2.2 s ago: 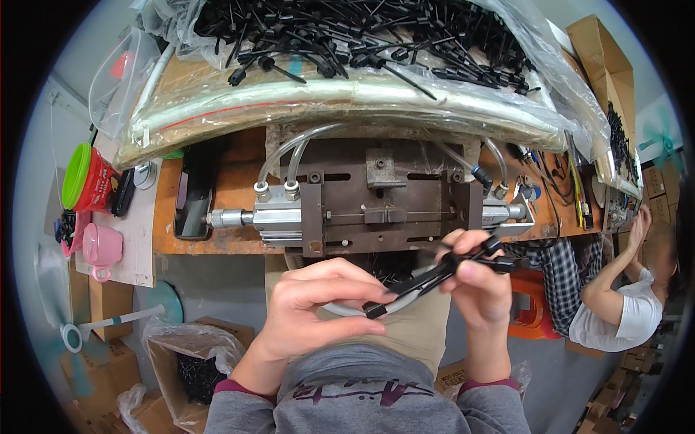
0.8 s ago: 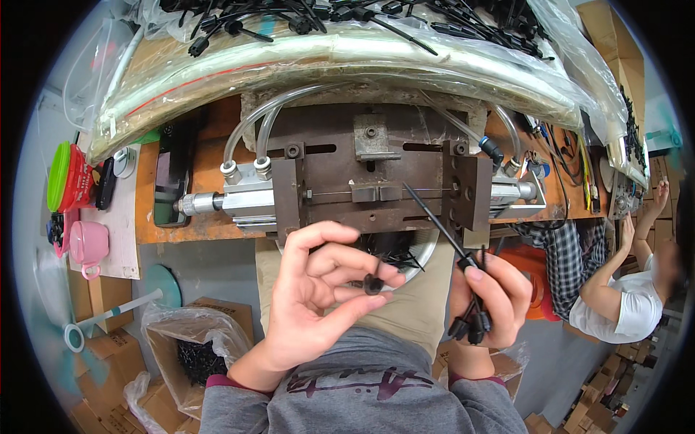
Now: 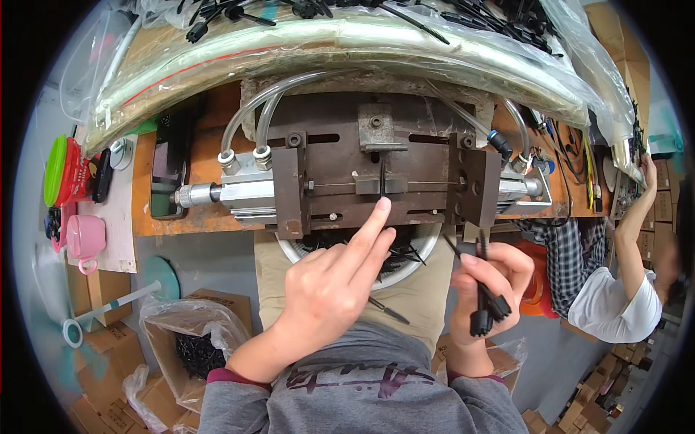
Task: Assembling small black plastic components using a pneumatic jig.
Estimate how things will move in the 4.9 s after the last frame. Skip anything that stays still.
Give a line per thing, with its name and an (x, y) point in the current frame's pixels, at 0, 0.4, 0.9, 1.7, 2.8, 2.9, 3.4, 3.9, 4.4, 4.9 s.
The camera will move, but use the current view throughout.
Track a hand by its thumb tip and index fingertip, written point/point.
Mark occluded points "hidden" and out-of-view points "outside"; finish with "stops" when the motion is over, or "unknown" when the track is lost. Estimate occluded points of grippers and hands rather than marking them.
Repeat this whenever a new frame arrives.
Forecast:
bunch of black plastic stems: (485, 293) (493, 299) (438, 295) (455, 299) hidden hidden hidden hidden hidden hidden
black plastic stem with cap: (382, 308) (396, 291) (340, 341) (360, 318) (383, 311) (353, 323) (334, 271) (377, 283) (395, 294) (405, 290)
black plastic stem with cap: hidden hidden (412, 304) (382, 192) hidden hidden hidden hidden hidden hidden
black plastic stem with cap: hidden hidden hidden hidden (424, 248) (401, 225) (382, 175) hidden hidden hidden
left hand: (377, 259)/(384, 237) (373, 250)/(379, 231) (408, 325)/(420, 290) (407, 298)/(412, 253) (378, 269)/(381, 246) (384, 298)/(379, 268) (334, 276)/(365, 285) (363, 324)/(366, 282) (379, 353)/(384, 332) (375, 344)/(381, 327)
right hand: (444, 274)/(462, 259) (449, 275)/(477, 266) (425, 274)/(428, 250) (436, 263)/(454, 251) (415, 261)/(431, 243) (406, 260)/(411, 243) (392, 245)/(393, 229) (406, 229)/(394, 221) (439, 232)/(413, 243) (437, 245)/(407, 252)

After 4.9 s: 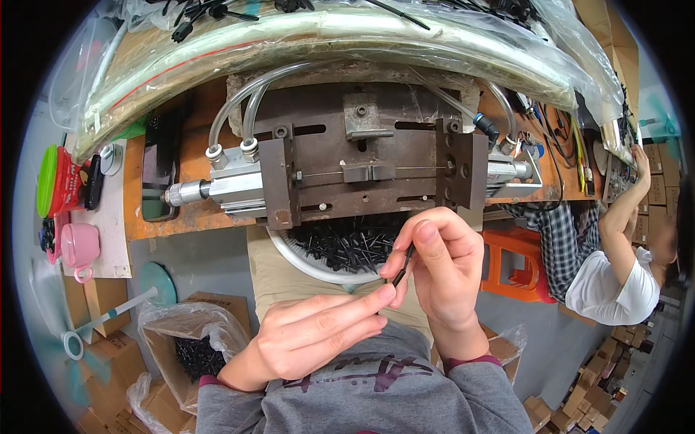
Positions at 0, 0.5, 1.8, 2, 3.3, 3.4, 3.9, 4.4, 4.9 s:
black plastic stem with cap: (399, 276) (395, 276) (385, 281) (386, 282) (372, 167) (371, 162) (375, 161) hidden hidden
left hand: (372, 333)/(376, 315) (370, 333)/(372, 311) (361, 338)/(363, 316) (364, 340)/(364, 316) (371, 241)/(370, 221) (372, 235)/(371, 214) (373, 232)/(373, 216) (385, 304)/(388, 268) (394, 327)/(400, 284)
right hand: (427, 227)/(398, 237) (413, 243)/(392, 245) (406, 245)/(387, 241) (406, 250)/(394, 248) (424, 253)/(422, 229) (429, 256)/(426, 237) (539, 115)/(535, 93) (376, 3)/outside outside

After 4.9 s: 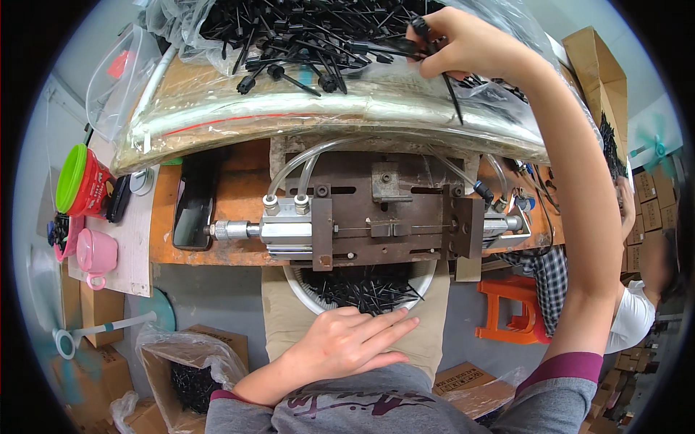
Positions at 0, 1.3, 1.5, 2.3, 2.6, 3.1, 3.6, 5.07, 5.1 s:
bunch of black plastic stems: (432, 49) (511, 272) (498, 268) (470, 278) (446, 280) (477, 279) (472, 290) hidden hidden
black plastic stem with cap: hidden (387, 239) (391, 220) hidden hidden hidden hidden hidden hidden
black plastic stem with cap: hidden hidden hidden (395, 269) (395, 340) (397, 324) (399, 311) (375, 342) (379, 337)
left hand: (405, 357)/(411, 320) (398, 300)/(387, 281) (396, 283)/(389, 268) (394, 294)/(390, 269) (413, 327)/(423, 307) (385, 289)/(389, 272) (392, 291)/(395, 265) (402, 311)/(396, 297) (394, 305)/(389, 294)
right hand: (422, 70)/(421, 59) (473, 250)/(488, 240) (489, 265)/(484, 255) (485, 260)/(453, 271) (447, 270)/(418, 279) (479, 269)/(460, 259) (462, 281)/(469, 264) (421, 310)/(466, 264) (415, 309)/(482, 259)

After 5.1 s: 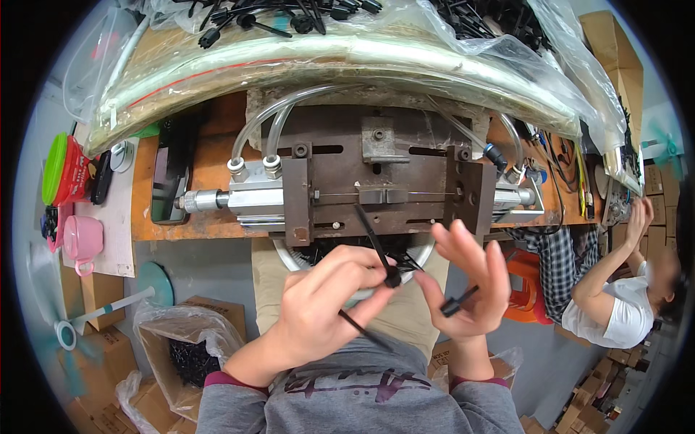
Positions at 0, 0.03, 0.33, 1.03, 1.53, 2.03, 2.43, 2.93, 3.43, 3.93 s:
black plastic stem with cap: (361, 329) (365, 323) (380, 303) (407, 290) (401, 375) (403, 293) (402, 272) (404, 284) hidden hidden
black plastic stem with cap: (378, 250) (377, 245) (370, 221) (383, 181) hidden hidden hidden hidden hidden hidden
black plastic stem with cap: (458, 302) (463, 302) (477, 291) (487, 286) (436, 289) (382, 183) (383, 195) hidden hidden hidden
left hand: (393, 294)/(386, 278) (385, 285)/(378, 273) (370, 271)/(366, 256) (363, 257)/(365, 259) (400, 323)/(424, 301) (373, 259)/(381, 236) (392, 270)/(401, 247) (383, 313)/(394, 310) unknown
right hand: (415, 293)/(471, 244) (409, 291)/(491, 239) (429, 302)/(483, 266) (472, 288)/(520, 244) (503, 381)/(488, 214) (457, 354)/(512, 243) (421, 277)/(425, 262) (433, 255)/(411, 248) (447, 260)/(434, 249) (479, 238)/(472, 223)

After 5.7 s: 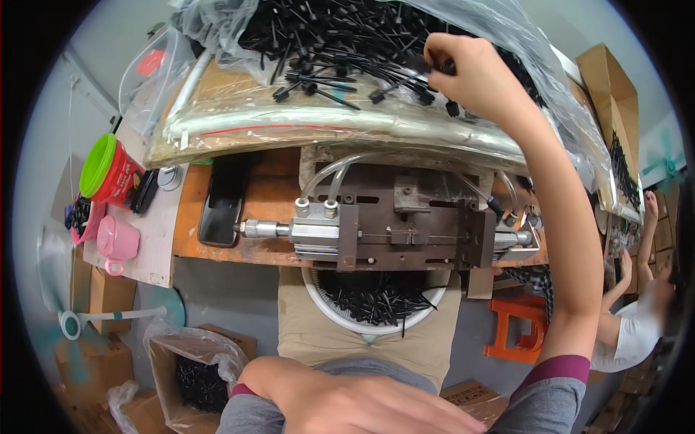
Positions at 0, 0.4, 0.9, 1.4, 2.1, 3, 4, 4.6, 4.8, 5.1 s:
bunch of black plastic stems: (445, 67) (476, 112) (495, 245) (488, 268) (464, 276) (484, 302) (493, 277) hidden hidden hidden
black plastic stem with cap: hidden hidden (408, 256) (410, 229) hidden hidden hidden hidden hidden hidden
left hand: outside (393, 302)/(394, 268) (403, 309)/(413, 288) (404, 286)/(410, 269) (413, 329)/(435, 311) (413, 297)/(417, 274) (406, 292)/(412, 271) (312, 85)/(322, 75) (325, 81)/(326, 71) (336, 118)/(329, 74)
right hand: (436, 81)/(438, 68) (476, 99)/(469, 96) (470, 246)/(472, 234) (478, 271)/(477, 259) (447, 283)/(440, 277) (475, 276)/(478, 259) (470, 288)/(500, 260) (414, 285)/(413, 272) (413, 287)/(413, 275) (414, 174)/(427, 151)

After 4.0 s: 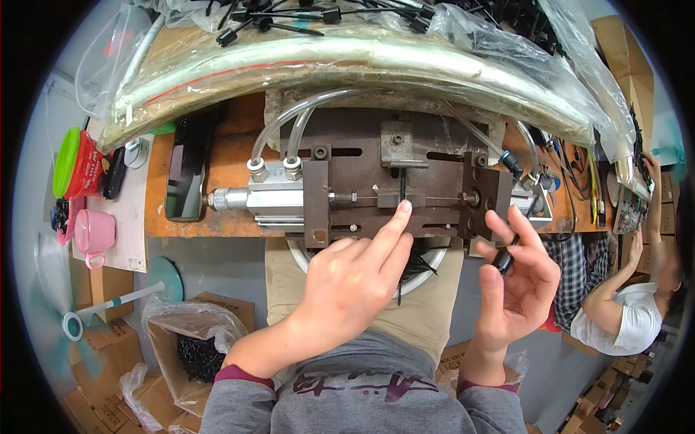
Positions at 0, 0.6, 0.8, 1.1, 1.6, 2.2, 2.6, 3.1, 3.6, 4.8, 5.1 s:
bunch of black plastic stems: hidden hidden hidden hidden hidden (435, 26) (450, 20) outside (419, 194) (337, 261) (336, 255)
left hand: (397, 265)/(404, 241) (263, 23)/(276, 9) (277, 15)/(279, 4) (260, 44)/outside (397, 291)/(399, 259) (398, 257)/(398, 242) (398, 255)/(398, 241) (405, 293)/(405, 268) (418, 252)/(409, 190) (356, 254)/(368, 269) (351, 254)/(363, 270)
right hand: (475, 267)/(515, 235) (407, 256)/(405, 241) (406, 259)/(406, 245) (400, 118)/(418, 85) (346, 13)/(365, 5) (443, 31)/(435, 8) (459, 28)/(456, 12) outside (439, 196)/(418, 185) (434, 261)/(441, 247) (402, 255)/(403, 238)

